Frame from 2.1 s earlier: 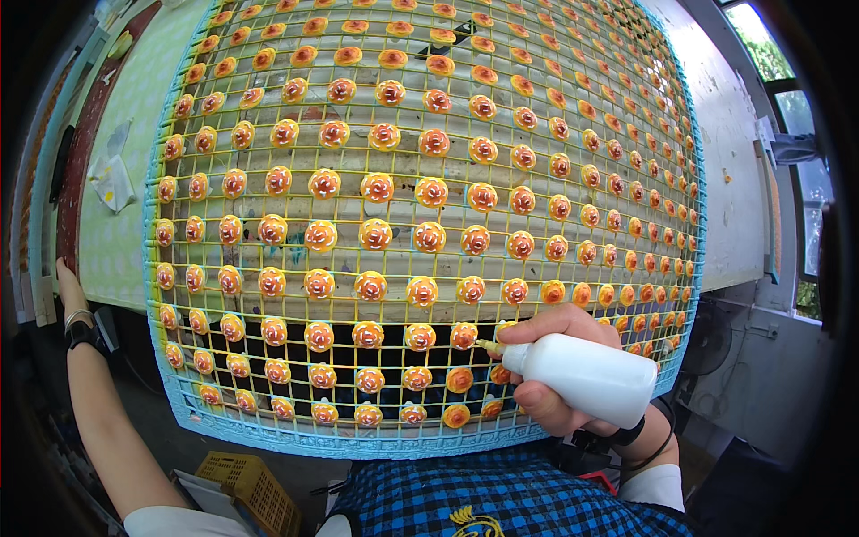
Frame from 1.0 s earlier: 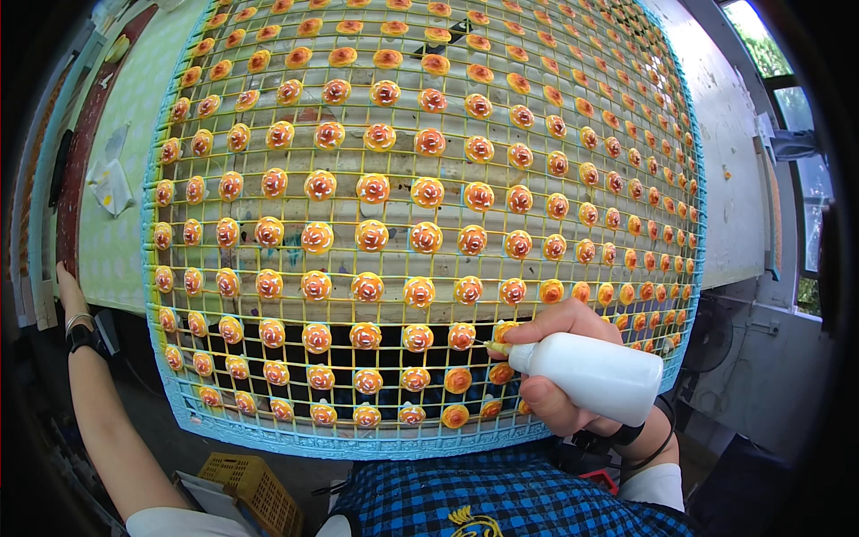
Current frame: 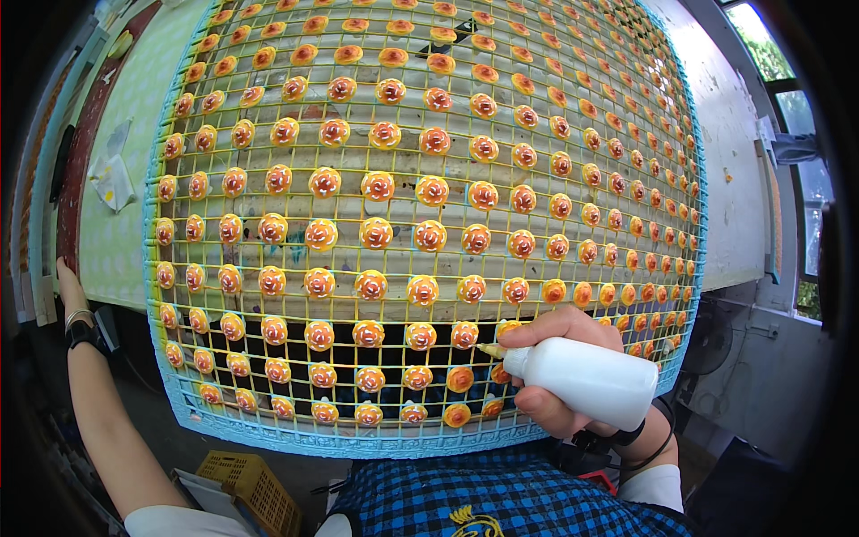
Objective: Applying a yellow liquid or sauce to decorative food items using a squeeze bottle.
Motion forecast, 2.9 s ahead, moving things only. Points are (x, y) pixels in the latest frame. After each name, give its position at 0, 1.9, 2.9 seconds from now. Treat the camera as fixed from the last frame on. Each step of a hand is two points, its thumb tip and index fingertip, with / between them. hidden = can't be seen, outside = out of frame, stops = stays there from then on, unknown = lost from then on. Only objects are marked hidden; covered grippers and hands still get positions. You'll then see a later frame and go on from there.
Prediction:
white squeeze bottle with yellow nozzle: (587, 380) (610, 388) (606, 383)
right hand: (513, 399)/(520, 346) (552, 392)/(555, 349) (543, 392)/(554, 344)

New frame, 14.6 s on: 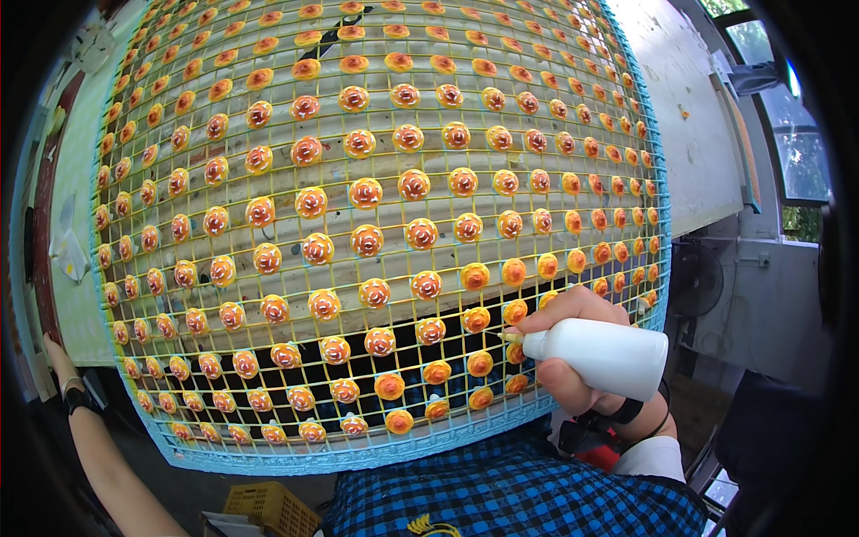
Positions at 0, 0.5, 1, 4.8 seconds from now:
right hand: (542, 377)/(541, 327) (539, 364)/(542, 326) (547, 359)/(546, 323) (543, 365)/(540, 320)

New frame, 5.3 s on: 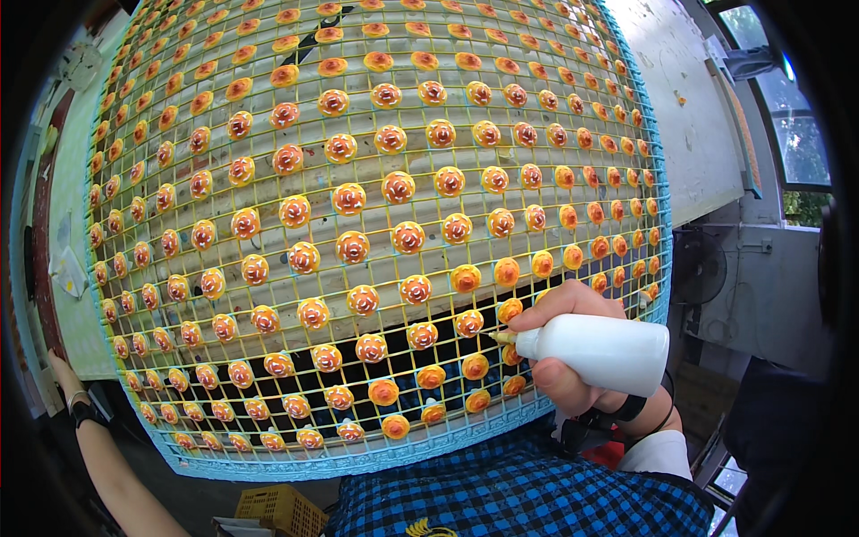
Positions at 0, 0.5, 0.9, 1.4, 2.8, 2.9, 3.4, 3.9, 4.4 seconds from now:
white squeeze bottle with yellow nozzle: (599, 352) (600, 347) (602, 355) (584, 354) (585, 326) (584, 326) (586, 323) (583, 323) (602, 321)
right hand: (531, 371)/(531, 329) (537, 360)/(534, 318) (535, 371)/(533, 324) (517, 376)/(522, 330) (506, 342)/(515, 284) (505, 343)/(515, 286) (510, 344)/(518, 289) (504, 343)/(513, 289) (529, 338)/(533, 292)

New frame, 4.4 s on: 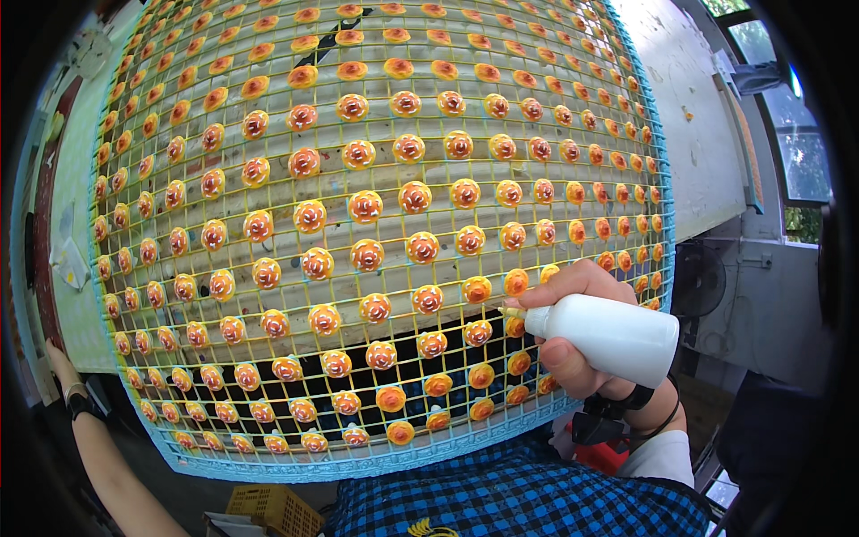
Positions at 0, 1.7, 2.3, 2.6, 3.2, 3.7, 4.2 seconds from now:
white squeeze bottle with yellow nozzle: (608, 336) (608, 330) (611, 323) (615, 324) (594, 321) (607, 326) (606, 323)
right hand: (537, 350)/(542, 306) (543, 339)/(544, 295) (545, 330)/(544, 288) (547, 336)/(545, 280) (525, 336)/(528, 289) (535, 340)/(537, 291) (537, 336)/(535, 291)

